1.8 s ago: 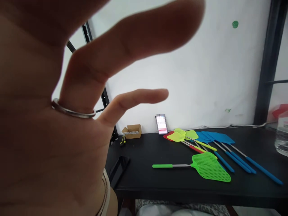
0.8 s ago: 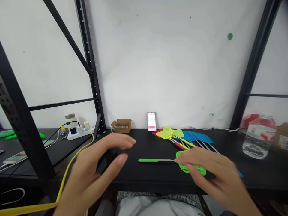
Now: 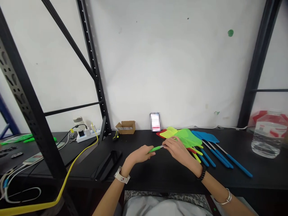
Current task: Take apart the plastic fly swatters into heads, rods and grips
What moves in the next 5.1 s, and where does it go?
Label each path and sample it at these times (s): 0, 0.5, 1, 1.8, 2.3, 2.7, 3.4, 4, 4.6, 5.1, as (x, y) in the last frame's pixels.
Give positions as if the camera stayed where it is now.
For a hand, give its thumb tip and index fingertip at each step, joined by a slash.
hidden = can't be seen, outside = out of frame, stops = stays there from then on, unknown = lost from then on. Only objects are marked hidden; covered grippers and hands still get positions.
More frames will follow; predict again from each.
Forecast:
green swatter head: (187, 138) (184, 122) (173, 118) (146, 120) (133, 125) (128, 125) (128, 125) (127, 125) (131, 113) (121, 111)
metal swatter rod: (165, 145) (166, 134) (169, 139) (157, 145) (153, 139) (149, 135) (150, 137) (151, 134) (146, 131) (135, 126)
green swatter grip: (154, 149) (156, 143) (166, 157) (162, 160) (165, 148) (163, 143) (164, 146) (166, 141) (158, 146) (149, 142)
left hand: (155, 153)/(153, 156) (160, 144)/(158, 149) (168, 159)/(164, 162) (157, 138)/(159, 137) (135, 127)/(132, 120) (129, 125)/(127, 119) (129, 125)/(127, 119) (132, 126)/(133, 122) (152, 136)/(156, 138) (141, 130)/(143, 132)
right hand: (165, 146)/(163, 147) (172, 136)/(168, 137) (166, 139)/(162, 143) (157, 153)/(158, 159) (161, 148)/(165, 153) (165, 144)/(167, 150) (167, 147)/(172, 154) (166, 142)/(165, 144) (161, 146)/(161, 155) (159, 148)/(156, 156)

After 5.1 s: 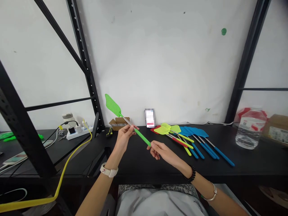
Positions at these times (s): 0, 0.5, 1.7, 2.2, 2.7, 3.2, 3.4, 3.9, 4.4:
green swatter head: (113, 106) (115, 107) (122, 108) (119, 113) (122, 110) (120, 108) (115, 107) (116, 107) (109, 106)
metal swatter rod: (129, 122) (132, 124) (135, 125) (134, 127) (133, 128) (128, 127) (124, 126) (124, 126) (113, 137)
green swatter grip: (143, 137) (147, 139) (147, 141) (148, 140) (144, 144) (136, 145) (134, 142) (132, 143) (137, 159)
left hand: (134, 126)/(136, 128) (138, 127)/(139, 130) (139, 127)/(141, 128) (138, 127)/(139, 130) (135, 125)/(136, 129) (129, 124)/(130, 128) (125, 122)/(126, 126) (124, 122)/(125, 126) (112, 122)/(112, 126)
right hand: (152, 143)/(149, 151) (150, 146)/(155, 154) (149, 147)/(147, 154) (151, 145)/(154, 148) (148, 147)/(150, 158) (141, 149)/(140, 161) (138, 146)/(137, 158) (134, 149)/(133, 161) (139, 165)/(141, 175)

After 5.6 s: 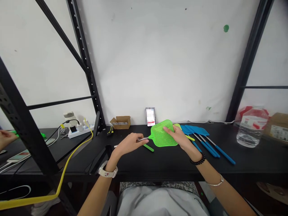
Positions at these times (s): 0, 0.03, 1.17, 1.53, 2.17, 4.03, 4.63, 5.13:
green swatter head: (164, 133) (164, 133) (168, 134) (167, 134) (175, 138) hidden (128, 135) (128, 135)
metal swatter rod: (132, 142) (132, 142) (133, 143) (134, 143) hidden (138, 163) (144, 155) (165, 140)
left hand: (148, 139)/(141, 145) (148, 139)/(141, 145) (153, 141)/(151, 139) (154, 142)/(149, 145) (159, 144)/(152, 154) (141, 138)/(143, 153) (140, 133)/(140, 139) (149, 136)/(149, 137)
right hand: (165, 128)/(161, 128) (165, 128)/(162, 128) (170, 127)/(166, 128) (171, 129)/(166, 129) (177, 136)/(173, 138) unknown

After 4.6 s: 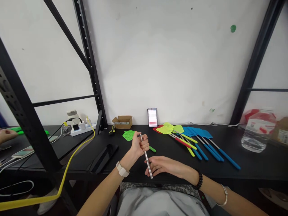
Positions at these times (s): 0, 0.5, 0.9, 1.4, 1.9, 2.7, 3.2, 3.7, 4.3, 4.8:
metal swatter rod: (146, 156) (168, 142) (169, 143) (169, 143) (173, 141) (181, 142) stops
green swatter grip: (152, 149) (152, 149) (154, 148) (150, 145) (159, 137) stops
yellow swatter head: (165, 128) (165, 128) (165, 128) (165, 128) (165, 128) (165, 128) (165, 128) (165, 128) (142, 124) (159, 135)
metal rod with yellow grip: (184, 145) (184, 145) (184, 145) (184, 145) (184, 145) (184, 145) (184, 145) (186, 144) (166, 146) (174, 175)
left hand: (142, 133)/(142, 139) (151, 136)/(151, 138) (157, 146)/(151, 143) (149, 149)/(154, 151) (132, 136)/(133, 133) (136, 131)/(127, 135) (151, 137)/(150, 135) (153, 137)/(152, 135) (145, 124)/(146, 121) (160, 135)/(161, 132)
right hand: (152, 159)/(146, 165) (170, 149)/(170, 149) (173, 148)/(173, 147) (175, 149)/(174, 147) (175, 145)/(173, 143) (193, 136)/(193, 134) (209, 141)/(213, 141) (185, 141)/(186, 143) (171, 153)/(169, 151) (163, 149)/(163, 158)

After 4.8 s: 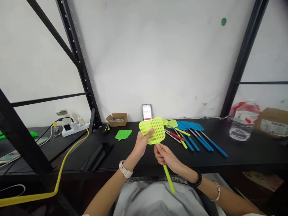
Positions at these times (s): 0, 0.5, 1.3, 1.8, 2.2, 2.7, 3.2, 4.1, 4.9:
yellow swatter head: (153, 130) (148, 130) (145, 120) (130, 127) (123, 131) (124, 136) stops
metal rod with yellow grip: (165, 167) (163, 172) (161, 157) (174, 177) (168, 153) (163, 135) (160, 133) (159, 137) (190, 159)
left hand: (153, 130)/(155, 128) (147, 126)/(149, 125) (144, 116)/(145, 116) unknown
right hand: (156, 144)/(156, 152) (154, 145)/(158, 155) (150, 135)/(155, 142) (158, 142)/(162, 154) (161, 131)/(164, 140) (170, 115)/(167, 124) (177, 112)/(168, 111) (171, 122)/(167, 121) (193, 131)/(212, 151)

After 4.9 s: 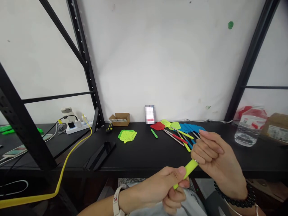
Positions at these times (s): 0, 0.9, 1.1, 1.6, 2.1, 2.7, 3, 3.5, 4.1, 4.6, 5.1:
metal rod with yellow grip: (196, 162) (212, 156) (211, 160) (211, 164) (160, 134) (157, 141) (149, 137) (147, 134) (147, 132) (146, 139) (141, 157)
left hand: (183, 165)/(181, 188) (185, 178)/(182, 185) (186, 178)/(180, 196) (178, 173)/(175, 201) (165, 151)/(168, 165) (153, 131)/(158, 134) (145, 126)/(148, 129) (143, 124)/(145, 127) (145, 123)/(147, 127) (142, 127)/(139, 135) (123, 126)/(116, 153)
right hand: (201, 134)/(220, 154) (224, 128)/(244, 154) (224, 131)/(245, 157) (223, 132)/(245, 156) (164, 143)/(156, 144) (167, 150)/(165, 163) (166, 152)/(169, 168) (160, 153)/(164, 165) (150, 135)/(147, 140) (151, 146)/(151, 154) (138, 166)/(149, 171)

